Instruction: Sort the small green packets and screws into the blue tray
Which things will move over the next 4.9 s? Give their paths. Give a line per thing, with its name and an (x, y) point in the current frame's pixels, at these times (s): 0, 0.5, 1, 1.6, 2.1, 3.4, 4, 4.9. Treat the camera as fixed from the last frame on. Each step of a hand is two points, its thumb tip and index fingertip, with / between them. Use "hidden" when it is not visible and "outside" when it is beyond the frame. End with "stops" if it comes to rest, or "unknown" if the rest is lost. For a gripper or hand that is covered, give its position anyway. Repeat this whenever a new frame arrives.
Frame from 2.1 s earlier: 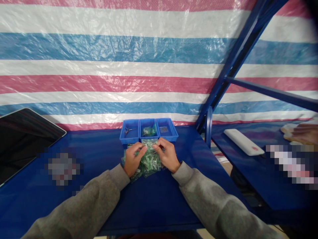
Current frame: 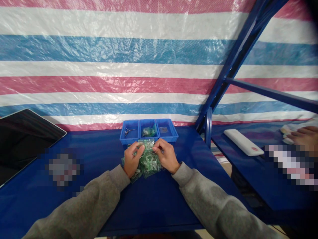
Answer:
left hand: (143, 148)/(143, 150) (144, 149)/(143, 153) (142, 147)/(142, 152) (145, 150)/(145, 153) (145, 150)/(146, 153) (143, 148)/(142, 143) (143, 148)/(146, 150) (143, 147)/(144, 152)
right hand: (154, 147)/(156, 153) (155, 147)/(157, 153) (154, 147)/(153, 149) (156, 147)/(158, 152) (154, 147)/(153, 147) (153, 148)/(154, 152) (154, 147)/(152, 145) (156, 144)/(154, 147)

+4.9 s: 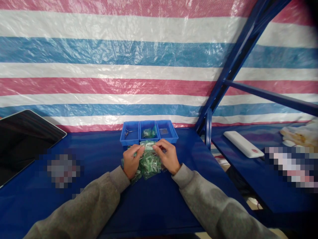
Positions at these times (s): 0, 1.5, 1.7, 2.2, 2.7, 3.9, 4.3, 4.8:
small green packet: (148, 145) (146, 130) stops
left hand: (143, 148)/(144, 153) (140, 146)/(139, 142) (140, 147)/(139, 142) (141, 147)/(142, 145) (143, 147)/(144, 141) (143, 148)/(145, 151) (145, 150)/(146, 148) (145, 150)/(148, 146)
right hand: (156, 145)/(155, 148) (158, 141)/(156, 135) (156, 145)/(153, 143) (151, 150)/(150, 151) (152, 147)/(151, 149) (153, 150)/(151, 150) (152, 149)/(153, 154) (156, 146)/(159, 155)

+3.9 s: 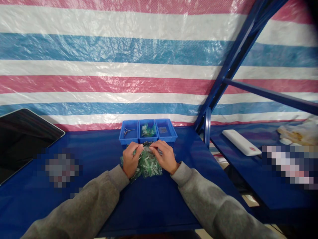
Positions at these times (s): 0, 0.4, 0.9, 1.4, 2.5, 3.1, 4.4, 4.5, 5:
small green packet: hidden hidden hidden hidden hidden hidden (152, 160) (152, 160) (151, 150)
left hand: (142, 147)/(144, 150) (144, 149)/(145, 147) (144, 149)/(147, 146) (143, 148)/(144, 143) (142, 147)/(143, 146) (141, 146)/(146, 143) (140, 147)/(143, 145) (141, 147)/(144, 144) (146, 150)/(148, 147)
right hand: (152, 149)/(150, 150) (151, 149)/(152, 153) (155, 145)/(158, 155) (151, 150)/(149, 148) (154, 146)/(152, 149) (156, 146)/(153, 148) (152, 170)/(151, 159) (152, 169)/(152, 159) (153, 146)/(155, 147)

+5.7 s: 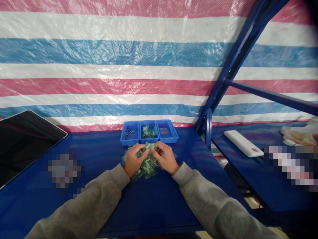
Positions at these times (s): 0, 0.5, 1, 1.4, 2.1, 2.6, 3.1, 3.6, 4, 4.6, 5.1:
left hand: (148, 151)/(148, 149) (146, 150)/(148, 148) (146, 149)/(146, 148) (144, 149)/(144, 145) (144, 149)/(143, 145) (144, 149)/(140, 139) (143, 149)/(139, 141) (144, 149)/(139, 140) (143, 150)/(144, 154) (144, 149)/(145, 148) (146, 150)/(146, 150)
right hand: (152, 150)/(154, 154) (152, 150)/(152, 153) (153, 149)/(150, 146) (156, 150)/(149, 145) (158, 148)/(153, 142) (152, 149)/(153, 154) (151, 152)/(151, 155) (151, 152)/(151, 155) (155, 145)/(151, 148) (152, 149)/(152, 147) (151, 149)/(151, 150)

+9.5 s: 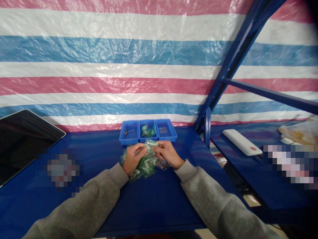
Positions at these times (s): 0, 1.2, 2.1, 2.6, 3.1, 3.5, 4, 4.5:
small green packet: (152, 144) (147, 129) stops
small green packet: hidden hidden (150, 154) (149, 146) stops
left hand: (147, 150)/(148, 149) (140, 145)/(138, 137) (140, 145)/(141, 142) (146, 149)/(146, 149) (146, 149)/(144, 142) (148, 150)/(149, 148) stops
right hand: (152, 148)/(155, 152) (155, 141)/(154, 133) (149, 154)/(148, 156) (154, 144)/(153, 140) (152, 147)/(151, 149) (152, 146)/(151, 147) (150, 149)/(153, 153) (151, 148)/(151, 151)

